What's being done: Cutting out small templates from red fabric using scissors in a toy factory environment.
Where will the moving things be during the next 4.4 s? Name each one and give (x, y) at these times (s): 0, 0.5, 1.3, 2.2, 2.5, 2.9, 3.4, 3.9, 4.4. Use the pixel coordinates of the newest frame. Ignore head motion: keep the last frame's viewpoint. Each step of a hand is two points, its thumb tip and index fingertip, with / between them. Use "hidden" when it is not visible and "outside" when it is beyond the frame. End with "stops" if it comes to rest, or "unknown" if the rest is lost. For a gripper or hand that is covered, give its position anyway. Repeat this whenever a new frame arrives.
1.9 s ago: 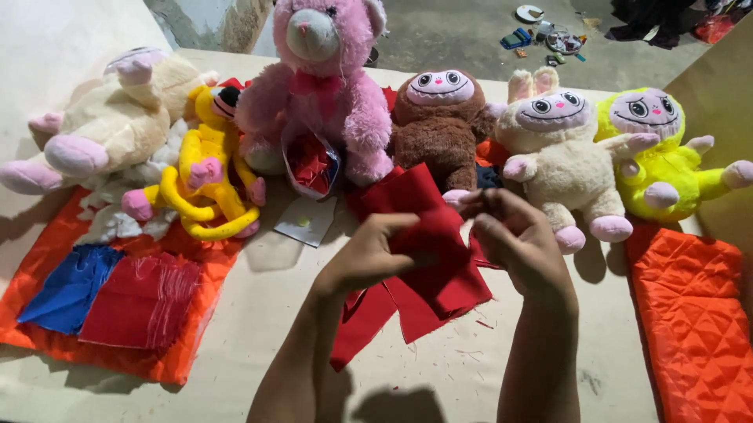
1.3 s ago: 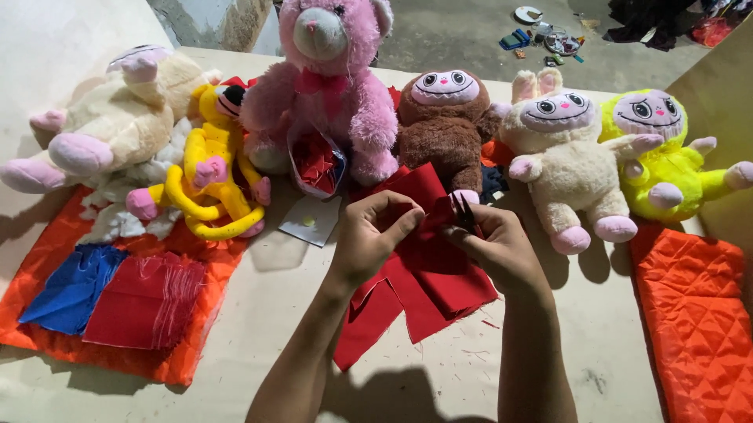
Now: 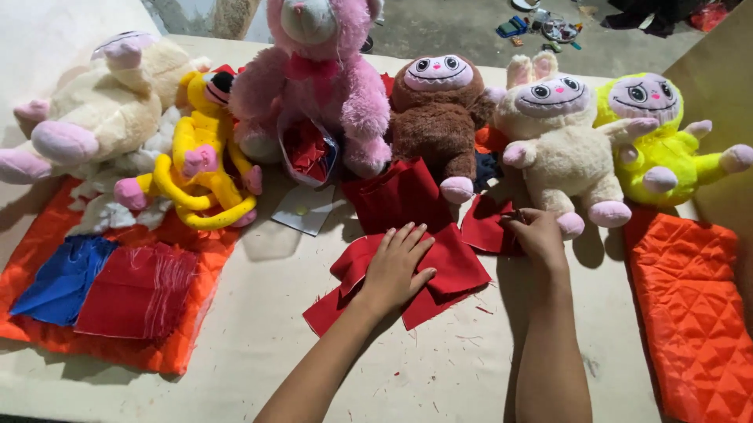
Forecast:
large red fabric sheet: (414, 244) (412, 245) (412, 245) (412, 245) (412, 245) (412, 245) (414, 243) (426, 269) (422, 265)
black thread snips: (515, 216) (518, 215) (515, 223) (516, 208) (489, 201) (490, 202) (458, 223) (487, 264) (418, 278)
right hand: (500, 222)/(504, 222) (510, 219)/(507, 209) (500, 227)/(516, 230) (514, 216)/(525, 198) (481, 212)/(493, 200) (485, 211)/(496, 194) (453, 235)/(449, 221) (478, 276)/(474, 269) (412, 291)/(422, 270)

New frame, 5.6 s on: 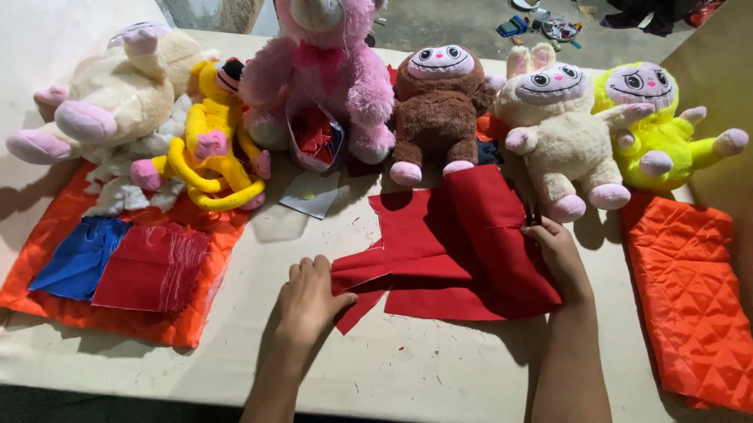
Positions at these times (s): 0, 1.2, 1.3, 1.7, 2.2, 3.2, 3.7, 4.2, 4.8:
large red fabric sheet: (453, 253) (454, 253) (455, 253) (452, 252) (450, 258) (432, 307) (435, 305) (437, 308) (449, 231)
red fabric scrap strip: (359, 305) (387, 232) (399, 231) (379, 201) (350, 199) stops
black thread snips: (532, 216) (501, 221) (495, 224) (498, 219) (521, 219) (528, 266) (542, 275) (504, 260) (484, 101)
left hand: (350, 300)/(328, 276) (382, 222)/(378, 221) (390, 242)/(376, 225) (356, 207)/(350, 198) (409, 263)/(386, 238) (400, 276)/(379, 235) (393, 257)/(378, 223) (419, 238)/(422, 231) (364, 246)/(376, 241)
right hand: (527, 232)/(526, 234) (480, 231)/(492, 215) (469, 233)/(479, 230) (474, 230)/(489, 234) (492, 228)/(502, 226) (505, 277)/(515, 259) (523, 284)/(525, 275) (490, 284)/(471, 250) (464, 130)/(476, 102)

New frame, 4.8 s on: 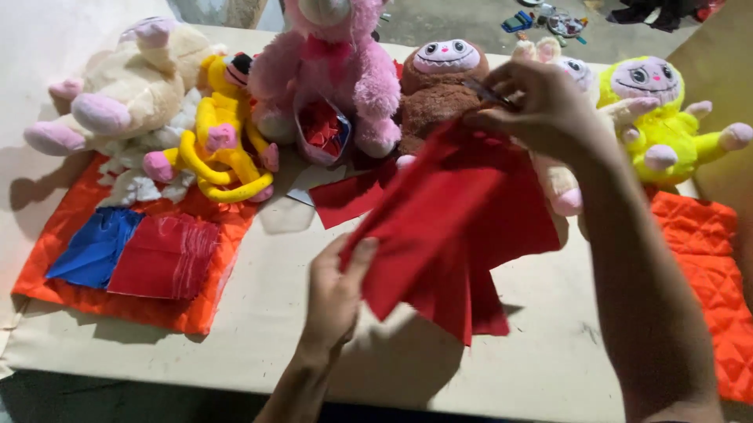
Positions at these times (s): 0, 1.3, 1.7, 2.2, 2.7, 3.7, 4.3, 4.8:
large red fabric sheet: (453, 223) (396, 297) (391, 291) stops
red fabric scrap strip: (351, 195) (351, 195) (351, 195) (351, 195) (351, 195) (339, 186) (397, 220) (362, 207)
black thread snips: (488, 95) (461, 217) (441, 210) (443, 200) (438, 199) (433, 187) (441, 182) (441, 182)
white paper template: (306, 184) (306, 184) (306, 184) (323, 177) (321, 175) (322, 148) (385, 178) (293, 164)
small yellow chalk: hidden hidden hidden hidden (314, 188) (314, 166) (361, 185) (270, 175)
left hand: (371, 237)/(382, 232) (403, 243)/(399, 218) (312, 191)/(301, 185) (343, 195)/(309, 185) (317, 191)/(293, 180) (316, 166)/(311, 169) (369, 184)/(366, 190) (278, 173)/(277, 177)
right hand: (469, 123)/(481, 96) (451, 226)/(459, 219) (439, 222)/(448, 208) (438, 215)/(452, 193) (444, 214)/(443, 211) (442, 198)/(445, 185) (423, 222)/(427, 183) (386, 196)/(375, 174)

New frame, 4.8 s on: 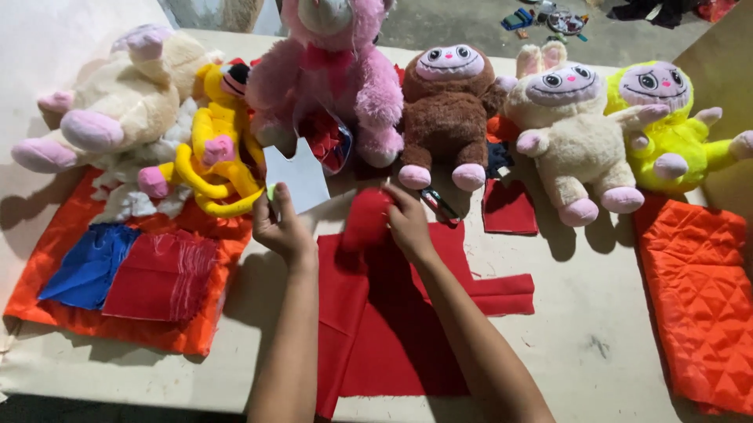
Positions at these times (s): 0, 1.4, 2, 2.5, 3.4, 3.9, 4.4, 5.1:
red fabric scrap strip: (367, 220) (383, 189) stops
white paper template: (296, 177) (436, 251) (439, 252) stops
small yellow chalk: (273, 193) (437, 248) (506, 210) (499, 210) stops
left hand: (281, 187)/(280, 191) (435, 254)/(432, 253) (456, 267)/(454, 248) (464, 270)/(457, 247) stops
right hand: (393, 208)/(381, 186) (438, 250)/(434, 240) (511, 207)/(509, 205) (501, 208)/(501, 206) stops

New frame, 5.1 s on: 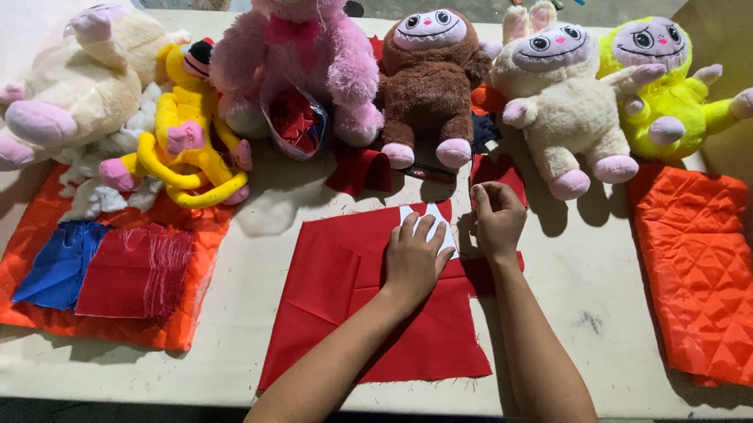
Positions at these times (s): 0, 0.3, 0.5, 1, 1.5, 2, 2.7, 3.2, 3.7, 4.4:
small yellow chalk: (476, 189) (477, 189) (477, 188) (474, 189) (452, 221) (451, 221) (453, 189) (454, 200) hidden hidden
left hand: (451, 250)/(443, 229) (451, 250)/(443, 229) (451, 250)/(443, 229) (452, 251)/(443, 229) (452, 251)/(443, 226) (449, 250)/(444, 227) (443, 253)/(441, 228) (447, 251)/(443, 229) (436, 255)/(432, 263) (434, 259)/(427, 247)
right hand: (477, 187)/(477, 185) (478, 188)/(476, 186) (477, 188)/(476, 187) (477, 188)/(477, 186) (456, 215)/(454, 209) (450, 215)/(452, 214) (449, 185)/(454, 181) (452, 203)/(451, 190) (435, 197)/(426, 201) (437, 199)/(437, 212)

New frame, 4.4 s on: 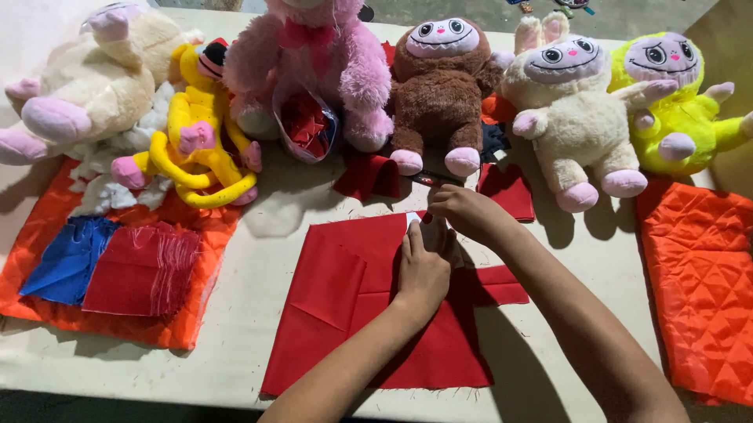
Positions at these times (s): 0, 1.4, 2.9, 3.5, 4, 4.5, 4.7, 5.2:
small yellow chalk: hidden hidden (467, 267) (449, 269) (415, 274) (489, 242) (469, 262) (484, 255)
left hand: (439, 266)/(432, 253) (450, 263)/(430, 224) (439, 246)/(444, 243) (439, 247)/(444, 247) (441, 245)/(442, 252) (438, 252)/(441, 247) (436, 254)/(443, 243) (437, 255)/(444, 240)
right hand: (445, 207)/(445, 220) (428, 210)/(421, 200) (474, 279)/(473, 270) (453, 282)/(453, 274) (420, 279)/(417, 279) (486, 245)/(489, 240) (475, 264)/(466, 257) (491, 256)/(482, 252)

